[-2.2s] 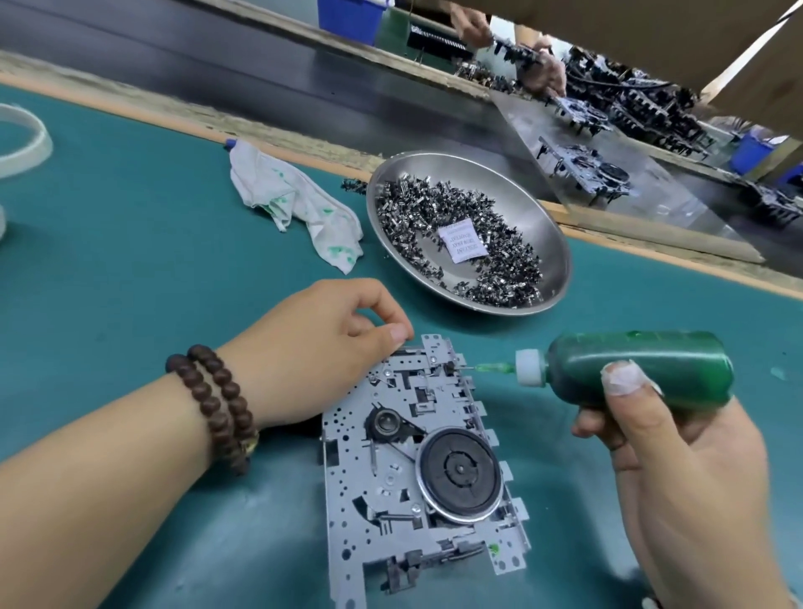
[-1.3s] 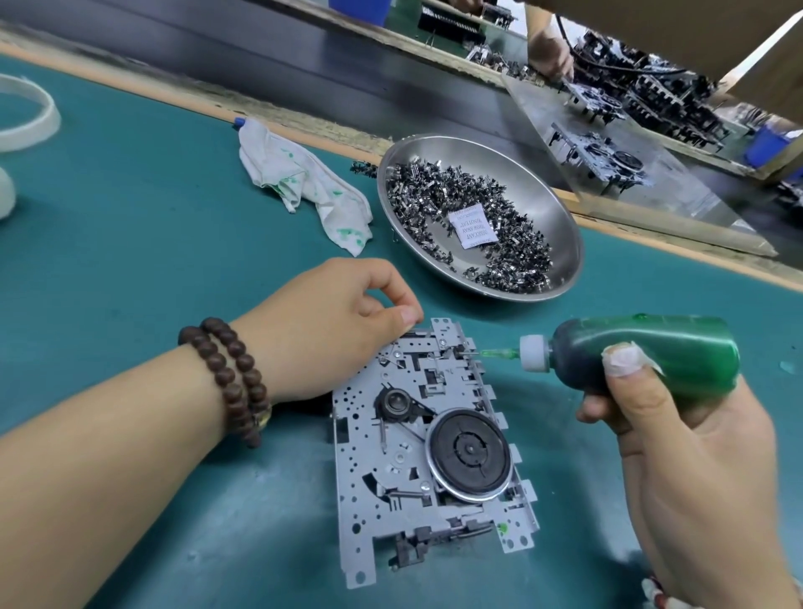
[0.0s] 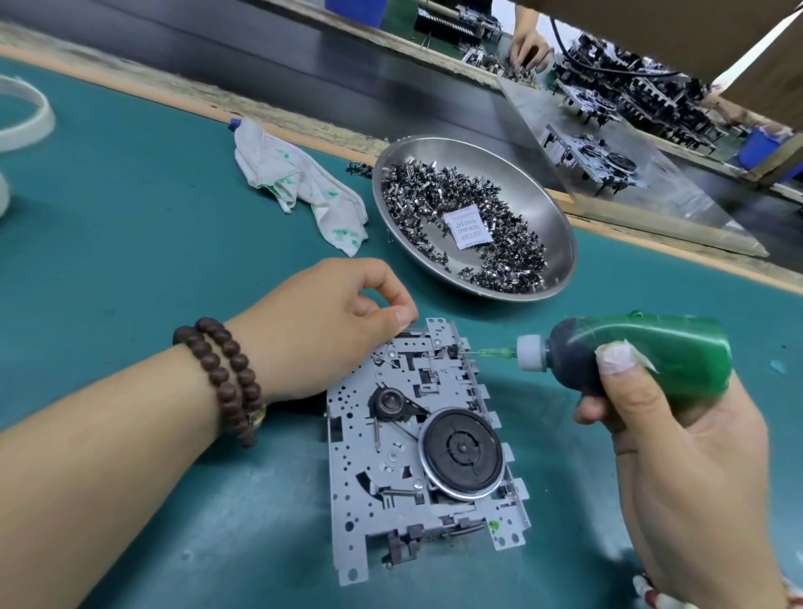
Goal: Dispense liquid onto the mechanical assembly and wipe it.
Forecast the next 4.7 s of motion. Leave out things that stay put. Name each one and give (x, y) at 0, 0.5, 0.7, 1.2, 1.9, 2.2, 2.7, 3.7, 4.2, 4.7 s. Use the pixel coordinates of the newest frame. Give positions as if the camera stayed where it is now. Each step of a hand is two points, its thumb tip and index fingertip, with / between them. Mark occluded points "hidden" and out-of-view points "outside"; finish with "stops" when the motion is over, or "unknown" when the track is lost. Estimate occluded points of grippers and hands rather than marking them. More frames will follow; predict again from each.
right hand: (632, 353)/(602, 333) (630, 352)/(596, 332) (628, 351)/(598, 332) (628, 351)/(598, 332) (644, 357)/(616, 332) (633, 357)/(616, 334) (622, 356)/(593, 339) (617, 361)/(594, 337) (621, 358)/(596, 339) (623, 359)/(597, 336)

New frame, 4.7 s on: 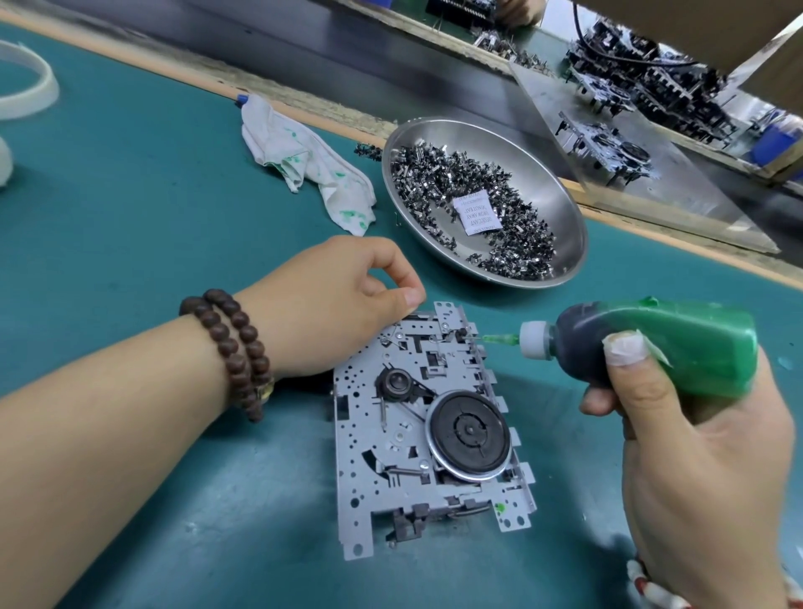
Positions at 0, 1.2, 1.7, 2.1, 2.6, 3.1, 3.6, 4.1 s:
green squeeze bottle with needle tip: (641, 345) (643, 345) (663, 335) (652, 340) (672, 337) (649, 345) (652, 336) (653, 335)
right hand: (638, 345)/(608, 324) (634, 334)/(606, 319) (655, 340)/(627, 315) (659, 334)/(613, 301) (678, 333)/(621, 315) (657, 341)/(600, 310) (656, 360)/(594, 316) (670, 331)/(608, 309)

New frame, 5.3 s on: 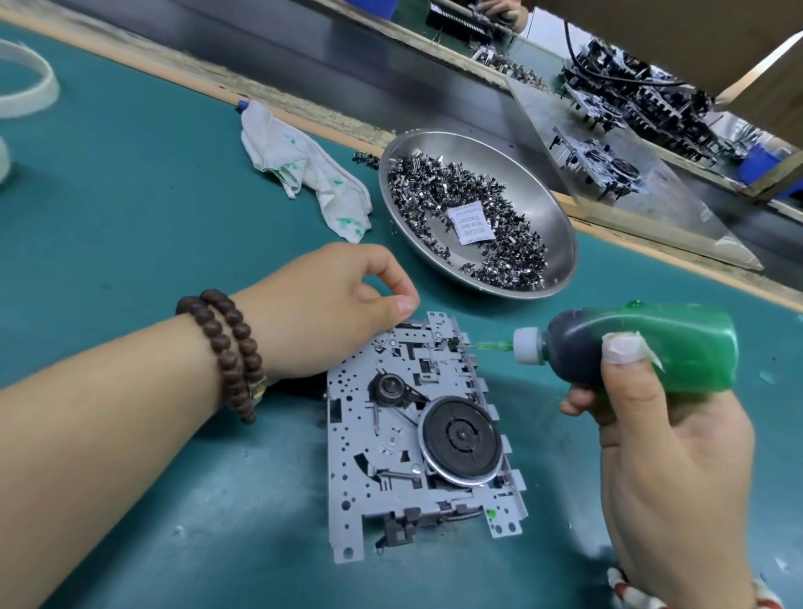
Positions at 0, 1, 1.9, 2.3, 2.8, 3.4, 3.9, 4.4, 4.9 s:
green squeeze bottle with needle tip: (631, 348) (626, 346) (628, 345) (626, 345) (624, 344) (627, 344) (650, 342) stops
right hand: (636, 342)/(588, 327) (636, 340)/(591, 324) (631, 334)/(594, 328) (632, 336)/(594, 326) (629, 335)/(596, 322) (632, 334)/(597, 322) (652, 336)/(608, 324) (654, 340)/(626, 327) (650, 341)/(612, 320)

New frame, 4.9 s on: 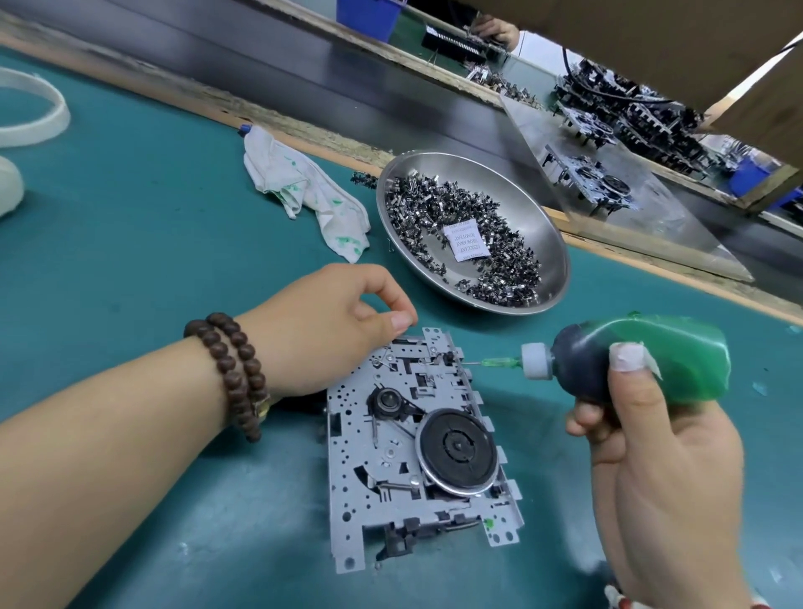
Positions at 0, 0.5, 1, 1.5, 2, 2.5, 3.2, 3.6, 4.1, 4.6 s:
green squeeze bottle with needle tip: (631, 359) (628, 361) (620, 360) (624, 361) (660, 355) (599, 282) (619, 302) (662, 360) (662, 367) (645, 368)
white cloth with green stains: (307, 188) (307, 188) (307, 188) (306, 186) (429, 317) (429, 301) (388, 312) (348, 289) (346, 280) (346, 280)
left hand: (416, 310)/(413, 324) (426, 320)/(423, 332) (428, 314)/(428, 327) (351, 238)/(351, 204) (439, 279)/(435, 317) (431, 278)/(461, 282) (382, 282)/(399, 287) (325, 252)/(344, 239) (450, 334)/(449, 340) (440, 327)/(435, 347)
right hand: (634, 359)/(598, 339) (627, 359)/(588, 344) (622, 354)/(600, 351) (619, 353)/(590, 345) (667, 349)/(627, 335) (595, 279)/(556, 275) (604, 301)/(567, 292) (660, 363)/(623, 344) (700, 367)/(612, 336) (655, 365)/(600, 340)

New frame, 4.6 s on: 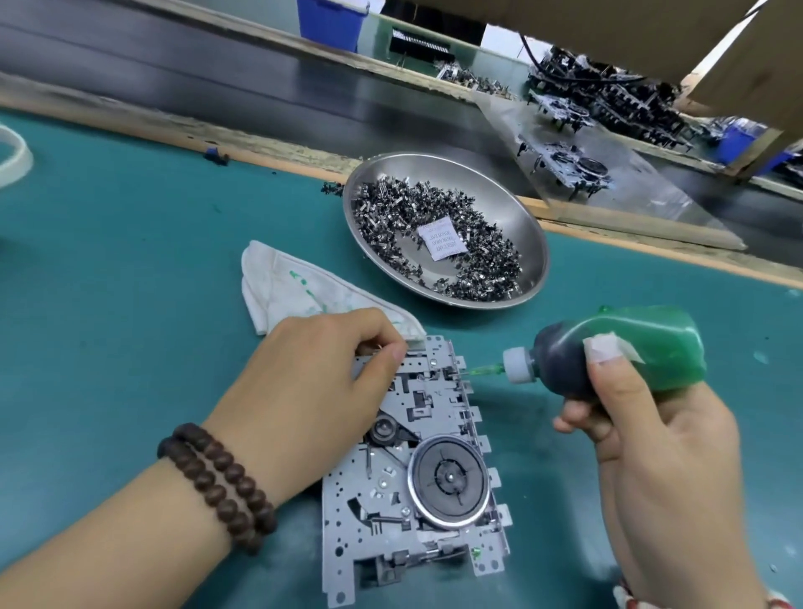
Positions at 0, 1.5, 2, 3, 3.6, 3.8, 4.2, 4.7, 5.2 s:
green squeeze bottle with needle tip: (611, 352) (607, 353) (605, 352) (607, 352) (609, 352) (621, 351) (580, 363) (535, 387) (531, 389)
left hand: (409, 329)/(409, 350) (405, 327)/(404, 353) (404, 325)/(401, 353) (403, 323)/(399, 354) (404, 324)/(401, 352) (405, 328)/(401, 356) (390, 312)/(404, 332) (389, 320)/(404, 343) (387, 318)/(405, 339)
right hand: (616, 348)/(568, 327) (608, 349)/(577, 329) (604, 349)/(574, 333) (596, 333)/(586, 337) (603, 342)/(585, 340) (618, 338)/(590, 333) (590, 356)/(561, 365) (544, 385)/(491, 344) (547, 400)/(498, 345)

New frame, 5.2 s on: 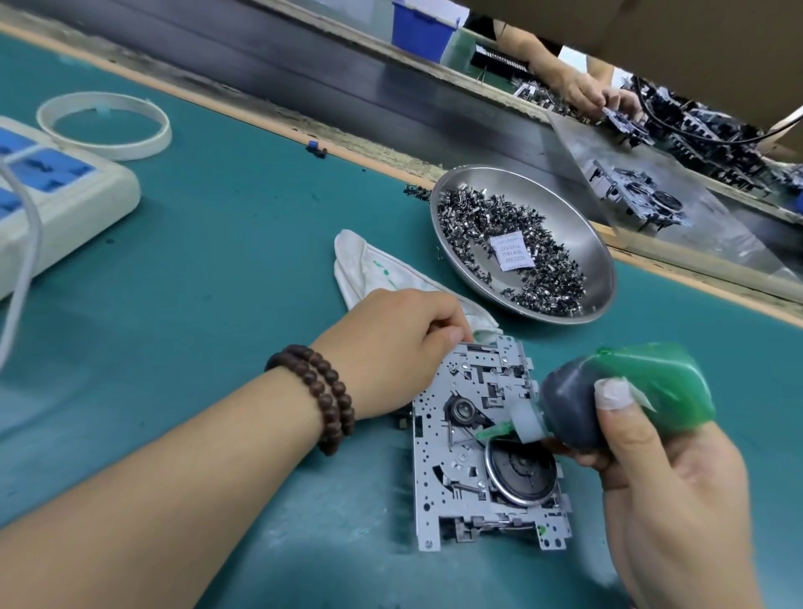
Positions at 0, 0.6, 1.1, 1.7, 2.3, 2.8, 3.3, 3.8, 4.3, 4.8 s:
green squeeze bottle with needle tip: (619, 396) (608, 395) (610, 395) (611, 398) (700, 388) (746, 403) (713, 420) (694, 450) (672, 455) (677, 426)
left hand: (464, 317)/(477, 338) (463, 315)/(479, 336) (462, 317)/(478, 340) (460, 316)/(477, 337) (581, 313)/(572, 327) (701, 406)/(750, 350) (712, 457)/(758, 375) (641, 464)/(715, 421) (586, 423)/(698, 414) (547, 344)/(577, 299)
right hand: (644, 404)/(583, 354) (626, 397)/(577, 353) (628, 396)/(569, 363) (628, 396)/(569, 363) (730, 488)/(596, 381) (787, 487)/(639, 380) (773, 414)/(630, 395) (690, 444)/(647, 443) (723, 474)/(619, 440) (678, 501)/(623, 429)

